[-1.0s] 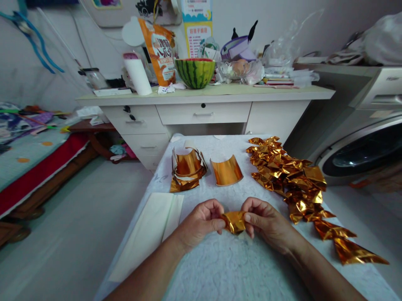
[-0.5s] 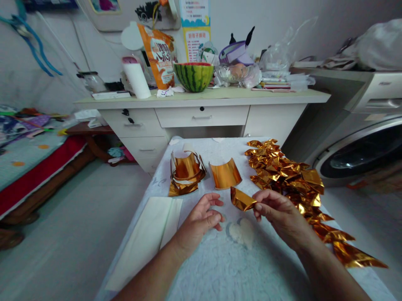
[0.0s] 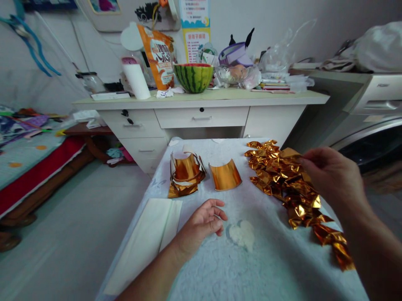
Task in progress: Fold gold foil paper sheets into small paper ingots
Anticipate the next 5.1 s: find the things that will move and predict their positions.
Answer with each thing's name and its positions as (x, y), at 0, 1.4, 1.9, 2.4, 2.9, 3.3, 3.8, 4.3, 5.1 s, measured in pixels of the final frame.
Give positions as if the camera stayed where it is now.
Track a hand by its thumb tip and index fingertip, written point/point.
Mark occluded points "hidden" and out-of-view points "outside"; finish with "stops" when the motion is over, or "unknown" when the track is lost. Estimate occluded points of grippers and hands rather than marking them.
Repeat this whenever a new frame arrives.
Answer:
gold foil paper sheet: (225, 176) (225, 176) (225, 176) (228, 180) (240, 197) (235, 201) (234, 211) (242, 215) (231, 227)
left hand: (223, 222)/(223, 207) (225, 225)/(226, 215) (225, 225)/(226, 215) (225, 226)/(226, 215) (216, 210)/(212, 211) (216, 210)/(210, 195) (213, 213)/(215, 212) (207, 210)/(212, 209) (207, 217)/(216, 217)
right hand: (300, 162)/(301, 160) (240, 184)/(246, 184) (238, 175)/(243, 181) (246, 176)/(245, 184) (263, 190)/(261, 192) (263, 197)/(261, 199) (264, 194)/(260, 192) (269, 203)/(268, 203) (253, 225)/(251, 230)

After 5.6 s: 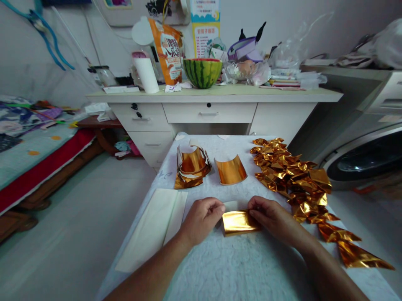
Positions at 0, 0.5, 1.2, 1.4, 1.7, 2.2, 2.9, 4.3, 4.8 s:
left hand: (224, 208)/(227, 213) (223, 212)/(224, 198) (224, 207)/(225, 210) (226, 210)/(224, 212) (228, 212)/(225, 211) (225, 209)/(224, 213) (224, 209)/(224, 214) (215, 210)/(216, 215) (217, 210)/(224, 212)
right hand: (248, 211)/(252, 217) (248, 206)/(250, 188) (251, 204)/(255, 209) (251, 204)/(255, 209) (251, 203)/(256, 209) (251, 202)/(256, 209) (251, 203)/(254, 210) (241, 207)/(245, 214) (241, 207)/(247, 209)

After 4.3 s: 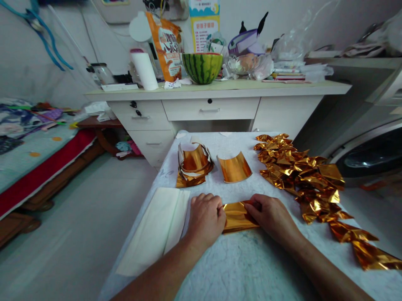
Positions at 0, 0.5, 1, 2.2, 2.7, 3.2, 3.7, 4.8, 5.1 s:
left hand: (219, 209)/(221, 214) (221, 209)/(228, 211) (231, 221)/(231, 217) (232, 227)/(230, 216) (229, 231)/(231, 212) (228, 227)/(229, 206) (222, 216)/(223, 204) (218, 210)/(220, 205) (220, 220)/(225, 215)
right hand: (246, 205)/(250, 213) (247, 205)/(252, 208) (250, 205)/(247, 213) (239, 221)/(243, 213) (240, 223)/(244, 213) (240, 221)/(237, 223) (238, 221)/(230, 210) (236, 226)/(228, 210) (234, 228)/(227, 211)

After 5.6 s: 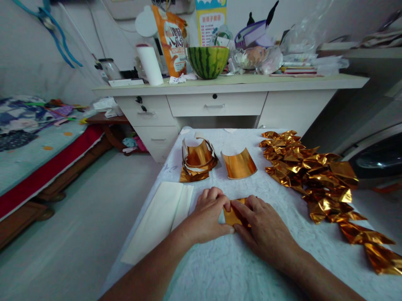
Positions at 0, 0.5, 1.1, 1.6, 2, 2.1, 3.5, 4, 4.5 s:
gold foil paper sheet: (238, 213) (243, 215) (244, 214) (242, 213) (242, 210) (242, 210) (241, 205) stops
left hand: (232, 232)/(229, 213) (231, 231)/(228, 213) (227, 230)/(228, 216) (227, 231)/(230, 217) (236, 228)/(234, 226) (235, 226)/(234, 229) (228, 212)/(225, 218) (222, 210)/(221, 216) (223, 208)/(221, 214)
right hand: (238, 224)/(231, 206) (250, 221)/(244, 189) (271, 219)/(261, 189) (254, 225)/(249, 228) (253, 221)/(249, 226) (253, 221)/(252, 227) (252, 210)/(256, 216) stops

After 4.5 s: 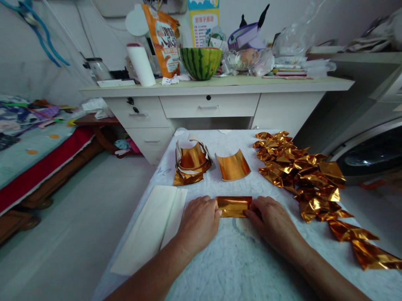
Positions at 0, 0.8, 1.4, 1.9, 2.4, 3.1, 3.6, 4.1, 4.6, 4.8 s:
left hand: (218, 211)/(216, 217) (219, 213)/(217, 215) (218, 210)/(216, 216) (218, 209)/(216, 213) (219, 209)/(217, 212) (219, 209)/(217, 212) (219, 211)/(217, 211) (217, 212)/(225, 216) (225, 213)/(223, 214) (223, 214)/(222, 213)
right hand: (247, 210)/(251, 216) (247, 210)/(251, 216) (247, 209)/(251, 216) (247, 208)/(251, 215) (247, 208)/(250, 216) (247, 208)/(251, 215) (247, 209)/(251, 216) (245, 211)/(243, 216) (237, 211)/(239, 213) (235, 210)/(239, 211)

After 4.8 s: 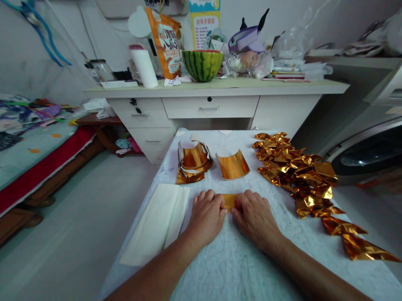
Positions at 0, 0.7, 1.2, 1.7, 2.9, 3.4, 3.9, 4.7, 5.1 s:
gold foil paper sheet: (231, 202) (232, 203) (236, 203) (236, 203) (232, 204) (235, 204) (234, 204) (236, 200) (235, 195)
left hand: (224, 210)/(222, 209) (218, 209)/(221, 210) (216, 210)/(221, 211) (219, 208)/(221, 211) (219, 205)/(219, 205) (219, 205)/(220, 204) (220, 205)/(217, 192) (222, 202)/(222, 203) (221, 194)/(219, 197)
right hand: (235, 207)/(239, 208) (236, 208)/(241, 202) (253, 208)/(249, 193) (254, 202)/(254, 202) (242, 202)/(241, 203) (254, 199)/(251, 197) (247, 206)/(247, 199) (248, 198)/(248, 199) (251, 194)/(254, 200)

